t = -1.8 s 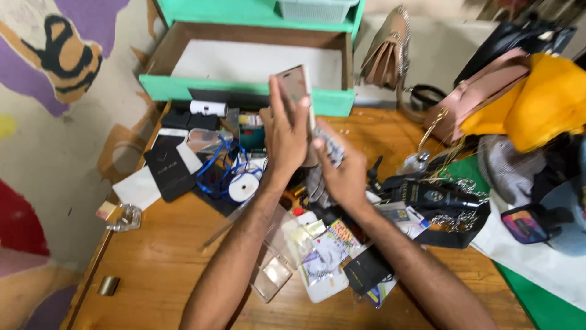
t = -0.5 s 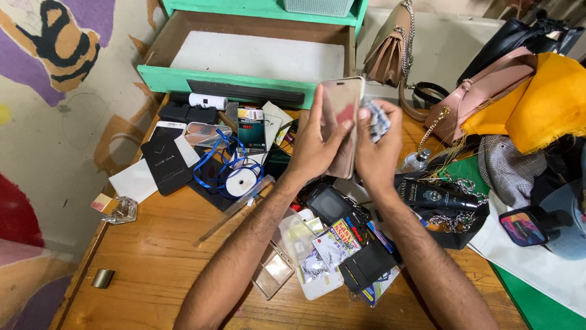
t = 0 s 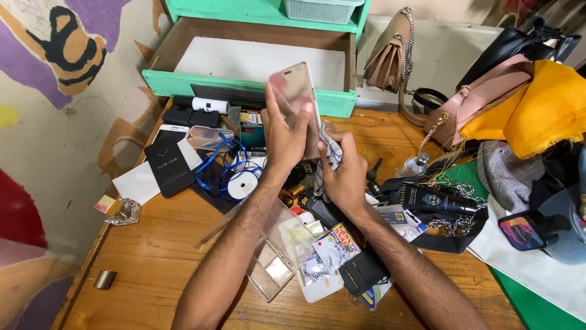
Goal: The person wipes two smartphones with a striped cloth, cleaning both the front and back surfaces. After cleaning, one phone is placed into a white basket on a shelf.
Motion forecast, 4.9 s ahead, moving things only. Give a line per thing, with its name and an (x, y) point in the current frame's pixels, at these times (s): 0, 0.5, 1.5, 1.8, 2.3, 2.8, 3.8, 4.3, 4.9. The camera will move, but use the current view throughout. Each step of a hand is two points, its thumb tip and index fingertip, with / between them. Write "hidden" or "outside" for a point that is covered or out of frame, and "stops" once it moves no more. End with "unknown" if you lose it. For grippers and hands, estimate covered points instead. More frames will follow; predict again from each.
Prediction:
smartphone in translucent case: (297, 103) (322, 113) (300, 109) (313, 116) (331, 136) (319, 136) (332, 116) (348, 103) (309, 117)
striped cloth: (330, 156) (350, 138) (326, 136) (345, 132) (370, 122) (363, 131) (286, 96) (332, 107) (286, 84)
left hand: (309, 107)/(265, 83) (333, 115)/(296, 86) (290, 92)/(306, 104) (307, 100)/(312, 117) (333, 113)/(329, 135) (311, 105)/(325, 115) (290, 88)/(286, 86) (336, 116)/(335, 97) (273, 89)/(281, 73)
right hand: (317, 143)/(327, 135) (336, 132)/(347, 125) (315, 140)/(315, 120) (333, 127)/(351, 96) (358, 111)/(373, 95) (366, 105)/(363, 98) (337, 135)/(346, 126) (343, 123)/(352, 88) (306, 150)/(306, 114)

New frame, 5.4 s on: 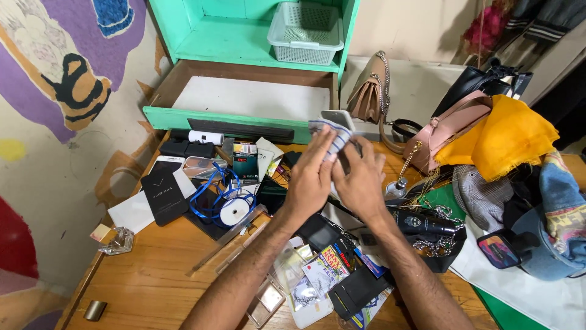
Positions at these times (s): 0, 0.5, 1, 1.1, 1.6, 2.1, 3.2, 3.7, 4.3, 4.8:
smartphone in translucent case: (340, 138) (296, 162) (336, 139) (334, 134) (340, 144) (372, 140) (317, 189) (335, 165) (384, 137) (320, 175)
striped cloth: (331, 138) (265, 153) (305, 161) (311, 163) (320, 173) (343, 169) (308, 147) (302, 148) (342, 176) (301, 133)
left hand: (330, 156)/(333, 131) (269, 131)/(273, 122) (293, 136)/(306, 133) (304, 139)/(314, 136) (330, 154)/(326, 144) (344, 168)/(347, 138) (308, 149)/(320, 131) (302, 136)/(306, 114) (340, 166)/(347, 141) (298, 138)/(299, 111)
right hand: (335, 165)/(340, 147) (303, 195)/(289, 170) (334, 168)/(326, 141) (335, 165)/(330, 137) (336, 152)/(367, 111) (369, 132)/(374, 138) (313, 189)/(317, 176) (329, 161)/(334, 149) (384, 132)/(390, 133) (314, 171)/(324, 165)

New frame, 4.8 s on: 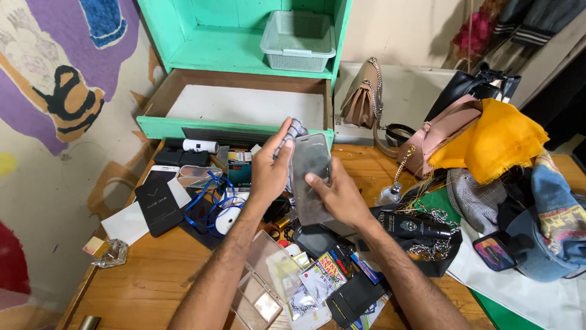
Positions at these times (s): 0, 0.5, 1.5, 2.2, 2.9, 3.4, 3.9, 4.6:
smartphone in translucent case: (311, 179) (331, 187) (333, 168) (317, 120) (293, 168) (342, 155) (344, 143) (325, 74)
striped cloth: (291, 138) (323, 149) (295, 163) (283, 159) (271, 153) (311, 190) (312, 197) (297, 186)
left hand: (288, 142)/(289, 116) (310, 153)/(323, 133) (289, 144)/(300, 127) (268, 143)/(277, 122) (257, 135)/(263, 119) (312, 163)/(312, 152) (337, 151)/(326, 165) (315, 75)/(314, 89)
right hand: (305, 174)/(315, 169) (330, 193)/(326, 175) (327, 165)/(328, 148) (310, 108)/(322, 107) (283, 166)/(290, 140) (340, 154)/(347, 143) (342, 142)/(347, 134) (328, 83)/(336, 73)

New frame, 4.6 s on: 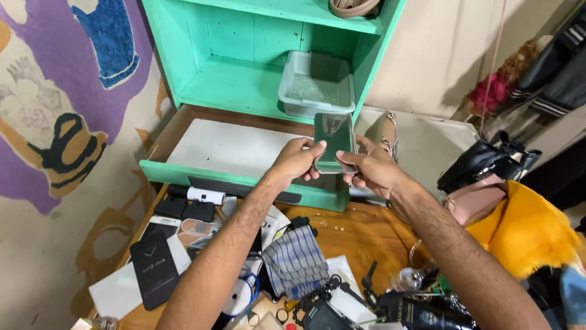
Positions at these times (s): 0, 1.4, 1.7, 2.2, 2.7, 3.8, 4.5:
smartphone in translucent case: (334, 143) (304, 94) (301, 97) (299, 95) (298, 96) (295, 93) (293, 94)
left hand: (323, 144)/(321, 155) (295, 113)/(292, 112) (292, 114)/(290, 109) (293, 120)/(289, 114) (291, 119)/(289, 117) (293, 117)/(284, 113) (291, 117)/(290, 114)
right hand: (337, 156)/(345, 141) (311, 105)/(319, 106) (308, 109)/(317, 108) (303, 119)/(313, 109) (308, 115)/(313, 116) (303, 113)/(302, 106) (305, 115)/(306, 100)

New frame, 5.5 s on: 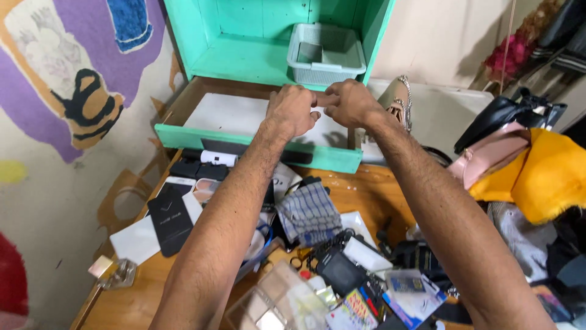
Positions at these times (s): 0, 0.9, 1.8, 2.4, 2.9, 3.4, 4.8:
striped cloth: (309, 213) (309, 213) (309, 213) (309, 213) (309, 213) (309, 213) (356, 199)
thin white and black phone: (278, 181) (278, 181) (278, 181) (278, 181) (285, 190) (319, 160) (326, 164)
small dark teal box: hidden (269, 194) (256, 185) (234, 185) (243, 193) (242, 194) (233, 197)
left hand: (315, 114)/(314, 108) (274, 205)/(272, 191) (265, 213)/(255, 178) (245, 200)/(237, 181) (251, 206)/(241, 188) (260, 211)/(246, 187) (324, 169)/(318, 152)
right hand: (328, 108)/(327, 94) (285, 211)/(283, 196) (276, 198)/(274, 180) (286, 198)/(299, 171) (298, 184)/(308, 162) (334, 162)/(337, 158) (357, 201)/(361, 182)

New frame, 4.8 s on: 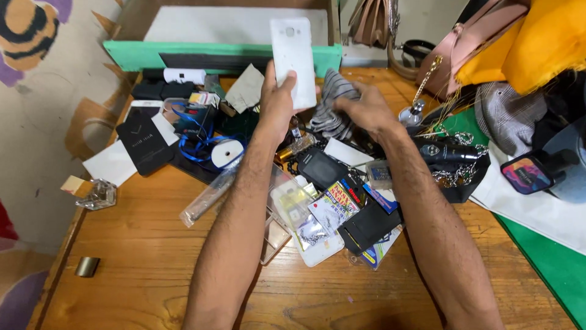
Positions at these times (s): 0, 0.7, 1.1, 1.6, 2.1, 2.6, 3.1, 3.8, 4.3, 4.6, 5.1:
striped cloth: (333, 105) (321, 11) (269, 52) hidden (286, 80) (318, 36) (293, 50) (291, 53) (288, 80) (299, 82) (299, 85)
thin white and black phone: (293, 62) outside outside hidden outside hidden (265, 33) (249, 62) (240, 60) (256, 65) (263, 69)
left hand: (294, 72)/(288, 56) (303, 40)/(327, 30) (250, 16)/outside (329, 20)/outside (249, 25)/(264, 8) (314, 33)/(327, 11) (299, 56)/(293, 29) (299, 82)/(268, 65) (299, 95)/(277, 71) (302, 99)/(287, 81) (292, 81)/(292, 76)
right hand: (333, 106)/(339, 89) (327, 69)/(326, 8) (300, 95)/(273, 48) (345, 45)/outside (312, 109)/(282, 73) (337, 75)/(331, 34) (298, 71)/(309, 35) (326, 66)/(328, 43) (303, 74)/(311, 59) (314, 64)/(315, 56) (319, 62)/(335, 52)

